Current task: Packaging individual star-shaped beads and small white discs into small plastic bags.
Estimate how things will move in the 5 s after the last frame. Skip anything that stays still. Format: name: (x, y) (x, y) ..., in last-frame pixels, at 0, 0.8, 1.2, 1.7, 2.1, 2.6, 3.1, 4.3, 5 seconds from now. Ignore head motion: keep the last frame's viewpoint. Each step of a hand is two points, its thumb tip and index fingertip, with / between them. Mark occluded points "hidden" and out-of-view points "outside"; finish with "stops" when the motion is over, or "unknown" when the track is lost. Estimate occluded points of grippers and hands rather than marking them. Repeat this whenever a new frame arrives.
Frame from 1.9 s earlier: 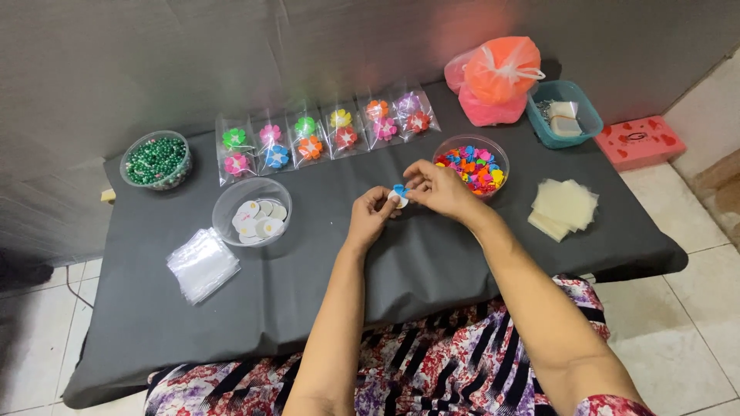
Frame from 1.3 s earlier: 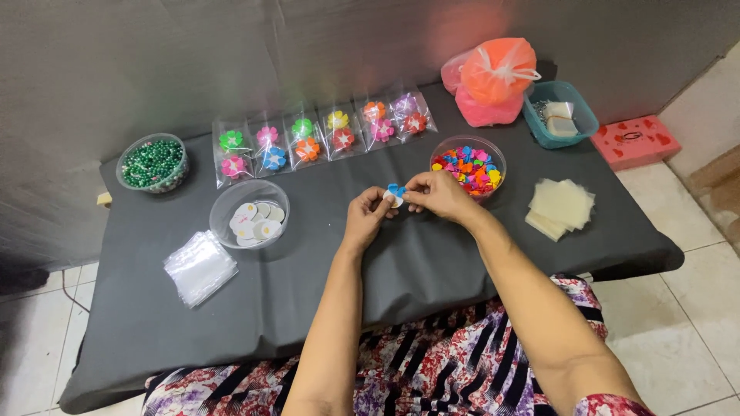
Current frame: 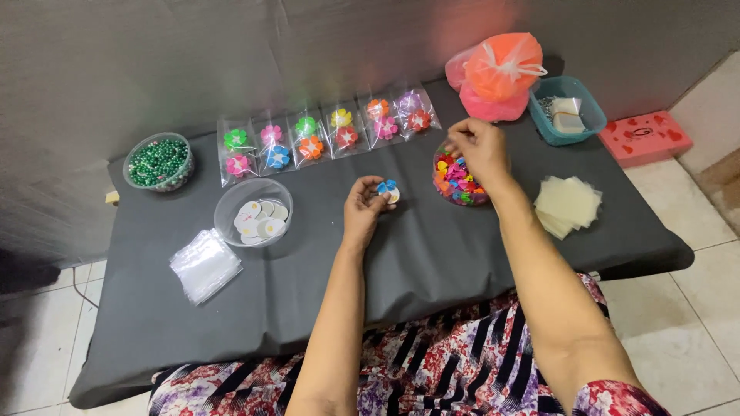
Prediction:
right hand: (451, 137)/(447, 134) (406, 191)/(404, 182) (404, 195)/(405, 187) (399, 197)/(397, 187) (399, 195)/(396, 190) (452, 152)/(448, 150) (464, 162)/(465, 160) (471, 161)/(466, 164) (481, 150)/(478, 151)

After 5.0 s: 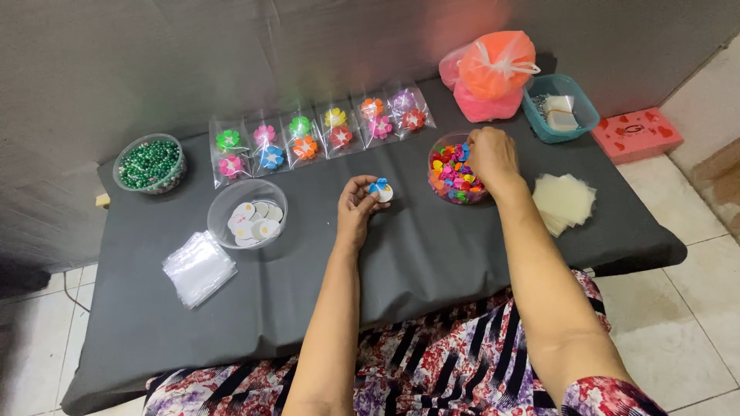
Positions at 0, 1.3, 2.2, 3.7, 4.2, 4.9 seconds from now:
right hand: (472, 147)/(469, 148) (432, 164)/(434, 148) (392, 188)/(389, 176) (465, 144)/(466, 145) (402, 186)/(401, 170) (401, 189)/(404, 179)

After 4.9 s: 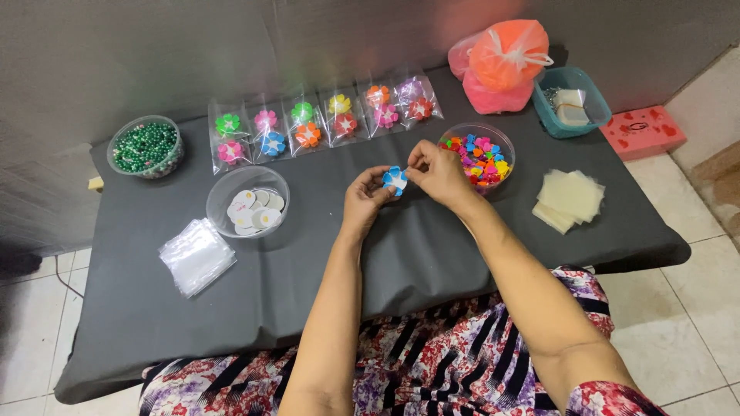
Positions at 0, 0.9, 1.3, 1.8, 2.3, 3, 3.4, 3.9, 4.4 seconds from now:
left hand: (395, 188)/(389, 168) (383, 178)/(381, 169) (382, 177)/(380, 170) (383, 178)/(380, 168) (379, 178)/(377, 167) (390, 182)/(382, 167) (390, 181)/(383, 167) (392, 183)/(385, 168) (382, 175)/(372, 165)
right hand: (408, 177)/(412, 167) (485, 139)/(478, 139) (461, 173)/(457, 171) (459, 179)/(456, 175) (482, 151)/(480, 148) (414, 173)/(406, 163) (410, 175)/(410, 159) (406, 178)/(408, 164) (393, 185)/(399, 177)

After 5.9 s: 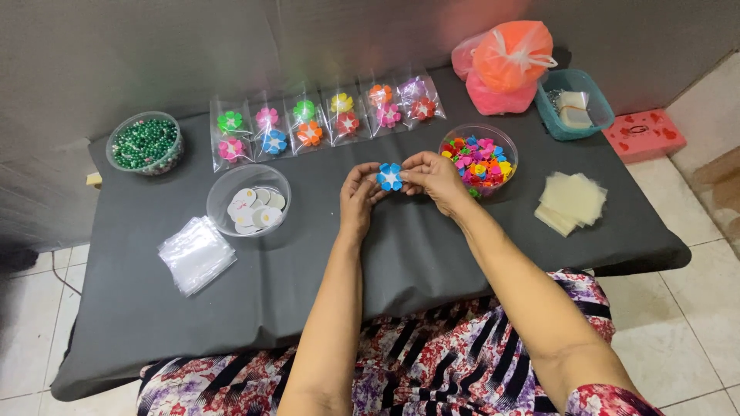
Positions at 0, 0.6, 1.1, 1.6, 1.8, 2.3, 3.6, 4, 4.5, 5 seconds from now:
small clear plastic bag: hidden hidden hidden hidden (199, 240) (192, 236) (360, 215) (366, 260) (361, 253) (366, 257)
left hand: (372, 178)/(376, 167) (379, 177)/(370, 155) (176, 215)/(154, 216) (173, 246)/(157, 244) (180, 240)/(152, 238) (155, 244)/(156, 241) (341, 212)/(333, 183) (354, 245)/(358, 231) stops
right hand: (402, 174)/(404, 165) (402, 187)/(408, 180) (407, 188)/(412, 183) (440, 152)/(438, 152) (443, 151)/(440, 151) (446, 149)/(443, 150) (380, 213)/(382, 215) (379, 240)/(381, 236) stops

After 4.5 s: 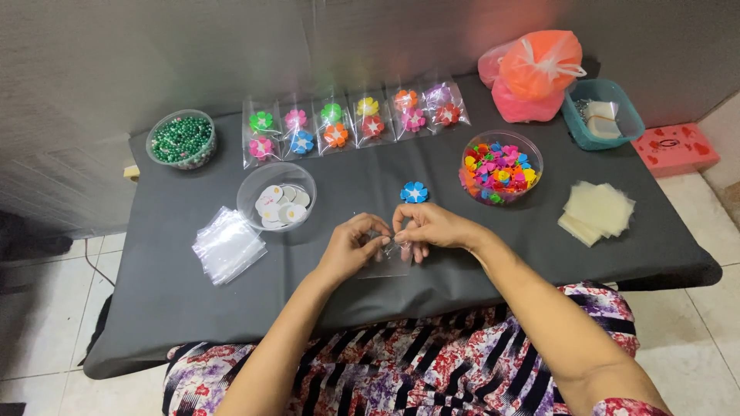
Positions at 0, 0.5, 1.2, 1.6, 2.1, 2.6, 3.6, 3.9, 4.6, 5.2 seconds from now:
white disc with blue flower pieces: (414, 193) (414, 193) (414, 200) (417, 209) (421, 220) (384, 212) (389, 242) (383, 213) (383, 224) (370, 220)
small clear plastic bag: (385, 251) (389, 255) (396, 250) (396, 252) (398, 253) (404, 254) (391, 255) (386, 228) (384, 228) (370, 221)
left hand: (385, 239)/(387, 235) (382, 239)/(383, 235) (379, 238)/(382, 237) (381, 239)/(386, 238) (382, 240)/(388, 239) (386, 243)/(391, 239) (381, 231)/(387, 226) (382, 225)/(361, 189) (375, 222)/(370, 204) (365, 220)/(358, 198)
right hand: (399, 239)/(400, 235) (402, 241)/(403, 237) (417, 203)/(422, 190) (418, 213)/(420, 199) (416, 219)/(421, 207) (386, 211)/(384, 196) (399, 234)/(399, 225) (396, 209)/(395, 204) (393, 223)/(391, 209) (411, 183)/(403, 169)

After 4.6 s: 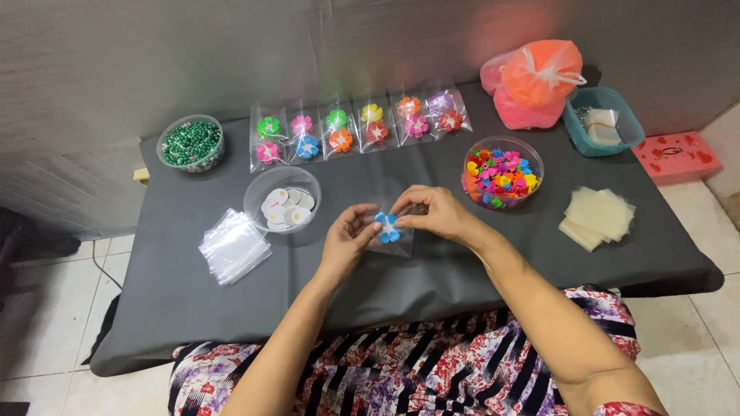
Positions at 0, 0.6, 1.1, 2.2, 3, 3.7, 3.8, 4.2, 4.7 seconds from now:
white disc with blue flower pieces: (387, 228) (375, 223) (301, 112) stops
small clear plastic bag: (388, 231) (375, 224) (301, 107) (300, 116) (301, 110) stops
left hand: (380, 226)/(375, 208) (370, 223)/(364, 201) (292, 107)/(280, 94) (303, 128)/(297, 118) (230, 186)/(226, 182) (265, 203)/(263, 194) (286, 206)/(286, 195) (291, 212)/(288, 202) (279, 198)/(279, 193)
right hand: (398, 227)/(395, 213) (416, 188)/(408, 173) (401, 215)/(399, 194) (397, 218)/(397, 197) (397, 215)/(396, 196) (396, 215)/(396, 196) (396, 215)/(397, 196) (395, 218)/(395, 197) (457, 177)/(451, 164)

